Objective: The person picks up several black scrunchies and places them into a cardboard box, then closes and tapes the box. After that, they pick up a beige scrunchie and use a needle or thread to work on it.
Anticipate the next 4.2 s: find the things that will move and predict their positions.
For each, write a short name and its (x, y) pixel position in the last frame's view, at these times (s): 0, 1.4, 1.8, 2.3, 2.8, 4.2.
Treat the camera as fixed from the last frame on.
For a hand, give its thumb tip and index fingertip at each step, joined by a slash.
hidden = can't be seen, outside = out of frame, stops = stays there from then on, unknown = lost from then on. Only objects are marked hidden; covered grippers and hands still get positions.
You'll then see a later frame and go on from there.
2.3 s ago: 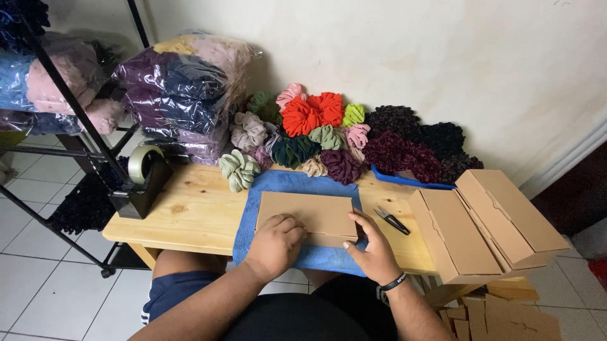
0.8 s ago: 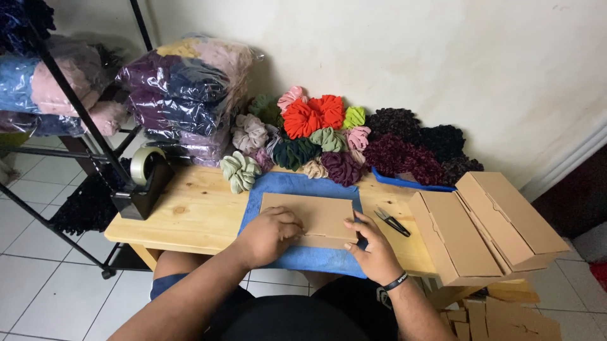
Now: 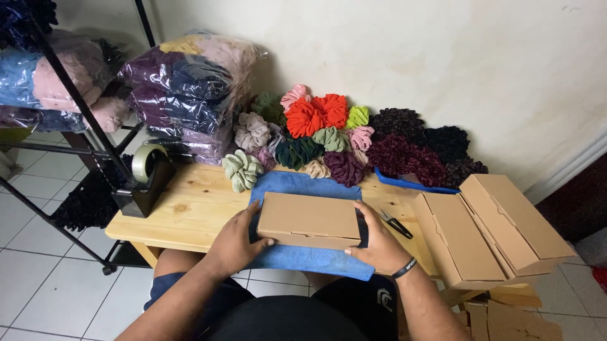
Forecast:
brown cardboard box: (308, 220) (467, 227) (467, 225) stops
black thread snips: (396, 224) (396, 224) (396, 224) (396, 224) (396, 224) (355, 164)
pale mint green scrunchie: (243, 170) (243, 170) (243, 170) (243, 170) (243, 170) (279, 161)
left hand: (271, 242)/(257, 200) (262, 243)/(263, 219) (262, 243)/(264, 221) (263, 235)/(263, 216) (260, 218)/(262, 203) (275, 170)/(275, 166)
right hand: (347, 251)/(356, 202) (461, 270)/(510, 255) (462, 263)/(487, 244) (426, 258)/(430, 241) (329, 196)/(327, 185) (350, 173)/(344, 168)

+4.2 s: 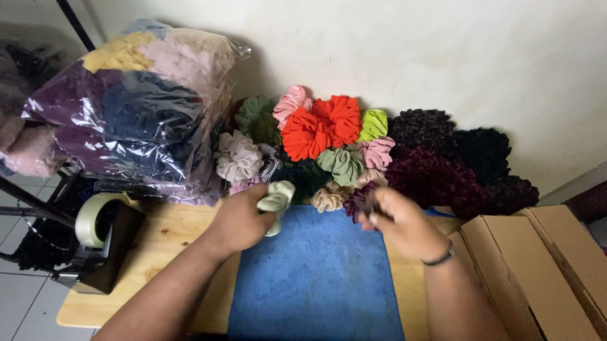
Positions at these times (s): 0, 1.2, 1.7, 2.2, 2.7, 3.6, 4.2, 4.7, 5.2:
black thread snips: (377, 210) (330, 235) (339, 221) (341, 224) (341, 211) (340, 217) stops
pale mint green scrunchie: (276, 203) (305, 237) (309, 237) (316, 255) (296, 227) (263, 197) (272, 217) (304, 260) (287, 231)
lavender gray scrunchie: (269, 163) (269, 163) (283, 175) (313, 216) (288, 193) (263, 167) (275, 194) (313, 218) (304, 211)
left hand: (270, 215)/(270, 206) (280, 205)/(273, 174) (281, 209)/(287, 184) (310, 252)/(320, 227) (286, 224)/(281, 218) (257, 192)/(254, 183) (269, 207)/(271, 203) (296, 248)/(315, 229) (283, 225)/(291, 200)
right hand: (370, 217)/(362, 211) (316, 242)/(310, 223) (327, 224)/(323, 207) (323, 233)/(321, 204) (335, 214)/(332, 196) (328, 218)/(328, 205) (327, 219)/(326, 206) stops

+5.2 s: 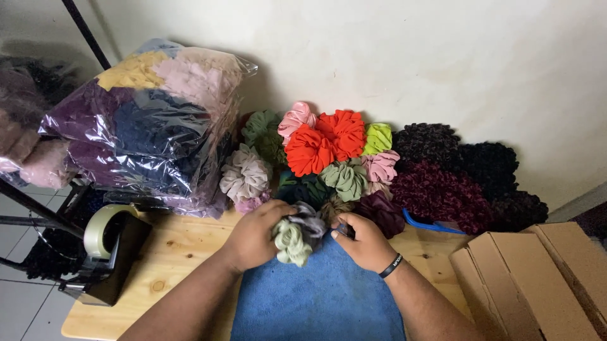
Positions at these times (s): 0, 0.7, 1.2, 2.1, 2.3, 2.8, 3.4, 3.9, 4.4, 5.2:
black thread snips: (343, 229) (342, 230) (343, 231) (346, 232) (345, 231) (344, 227) (306, 204) (307, 168) (287, 226) hidden
pale mint green scrunchie: (291, 242) (282, 190) (279, 182) (310, 238) (284, 200) (238, 218) (251, 292) (251, 296) (249, 290) (248, 291)
lavender gray scrunchie: (308, 223) (269, 158) (266, 149) (316, 202) (287, 169) (247, 184) (258, 257) stops
beige satin scrunchie: hidden hidden hidden hidden hidden hidden hidden (307, 199) (300, 196) (290, 190)
pale pinkish gray scrunchie: (245, 174) hidden hidden (270, 194) (254, 158) (254, 165) stops
left hand: (287, 236)/(296, 212) (273, 184)/(265, 178) (275, 186)/(265, 166) (302, 242)/(306, 226) (271, 204)/(269, 191) (247, 197)/(242, 198) (250, 284)/(249, 274) (249, 286)/(248, 280) (251, 279)/(248, 274) (249, 281)/(247, 274)
right hand: (334, 231)/(332, 222) (331, 234)/(331, 220) (331, 234)/(331, 222) (332, 229)/(337, 234) (332, 233)/(335, 229) (334, 230)/(332, 214) (304, 221)/(302, 182) (300, 172)/(307, 173) (288, 228)/(288, 232) (299, 177)/(303, 184)

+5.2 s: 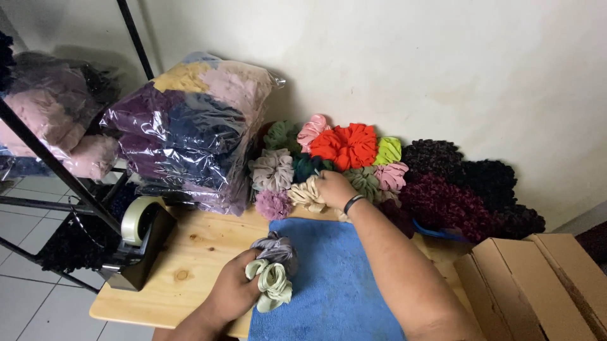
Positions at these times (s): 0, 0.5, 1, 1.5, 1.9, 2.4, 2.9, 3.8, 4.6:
black thread snips: hidden hidden (377, 262) (377, 256) (384, 269) (373, 271) (358, 280) (352, 300) (357, 280)
pale mint green scrunchie: (269, 283) (254, 263) (276, 291) (300, 309) (266, 299) (228, 288) stops
lavender gray scrunchie: (276, 251) (267, 235) (259, 242) (248, 229) stops
beige satin scrunchie: (307, 193) (354, 208) (345, 272) (347, 264) (351, 274) (335, 279) (330, 290) (326, 271) (329, 283)
left hand: (271, 273)/(268, 268) (253, 254)/(255, 242) (259, 276)/(281, 258) (289, 309)/(300, 285) (265, 258)/(266, 251) (335, 288)/(333, 280) (337, 307)/(334, 276) (326, 297)/(320, 257) (330, 312)/(330, 284)
right hand: (317, 180)/(321, 188) (374, 197)/(366, 187) (360, 267)/(355, 260) (360, 259)/(360, 258) (362, 268)/(363, 269) (353, 273)/(354, 260) (338, 283)/(340, 276) (335, 299)/(338, 278) (347, 277)/(345, 288)

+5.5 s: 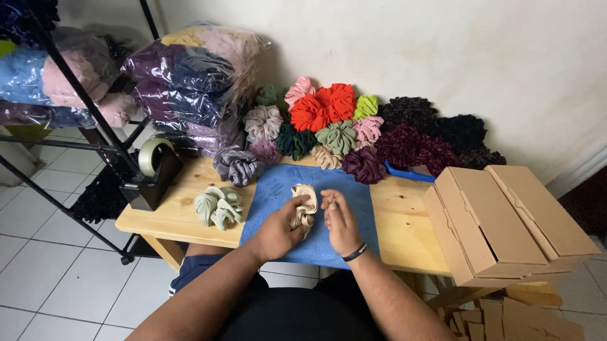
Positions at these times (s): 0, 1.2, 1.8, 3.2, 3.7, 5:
black thread snips: (333, 206) (321, 224) (317, 212) (336, 205) (329, 210) (332, 213)
left hand: (307, 227)/(310, 195) (306, 226)/(309, 201) (301, 227)/(302, 186) (303, 224)/(303, 210) (310, 231)/(310, 226) (304, 225)/(304, 196)
right hand: (335, 203)/(324, 195) (311, 220)/(299, 208) (311, 211)/(311, 199) (327, 203)/(326, 198) (320, 206)/(322, 211) (326, 207)/(317, 200)

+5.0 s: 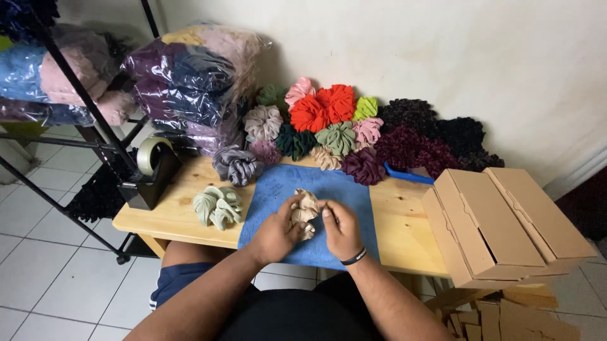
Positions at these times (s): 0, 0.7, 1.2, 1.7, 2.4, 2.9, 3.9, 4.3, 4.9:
left hand: (303, 226)/(304, 197) (307, 229)/(308, 224) (308, 224)/(310, 218) (306, 223)/(307, 212) (309, 218)/(310, 214) (300, 221)/(298, 189) (304, 219)/(308, 216) (304, 219)/(305, 223) (303, 222)/(303, 214)
right hand: (326, 208)/(316, 201) (312, 216)/(312, 207) (322, 216)/(311, 208) (322, 215)/(311, 202) (326, 208)/(317, 204) (324, 213)/(317, 206) (325, 213)/(316, 200) (310, 216)/(303, 204) (321, 212)/(311, 203)

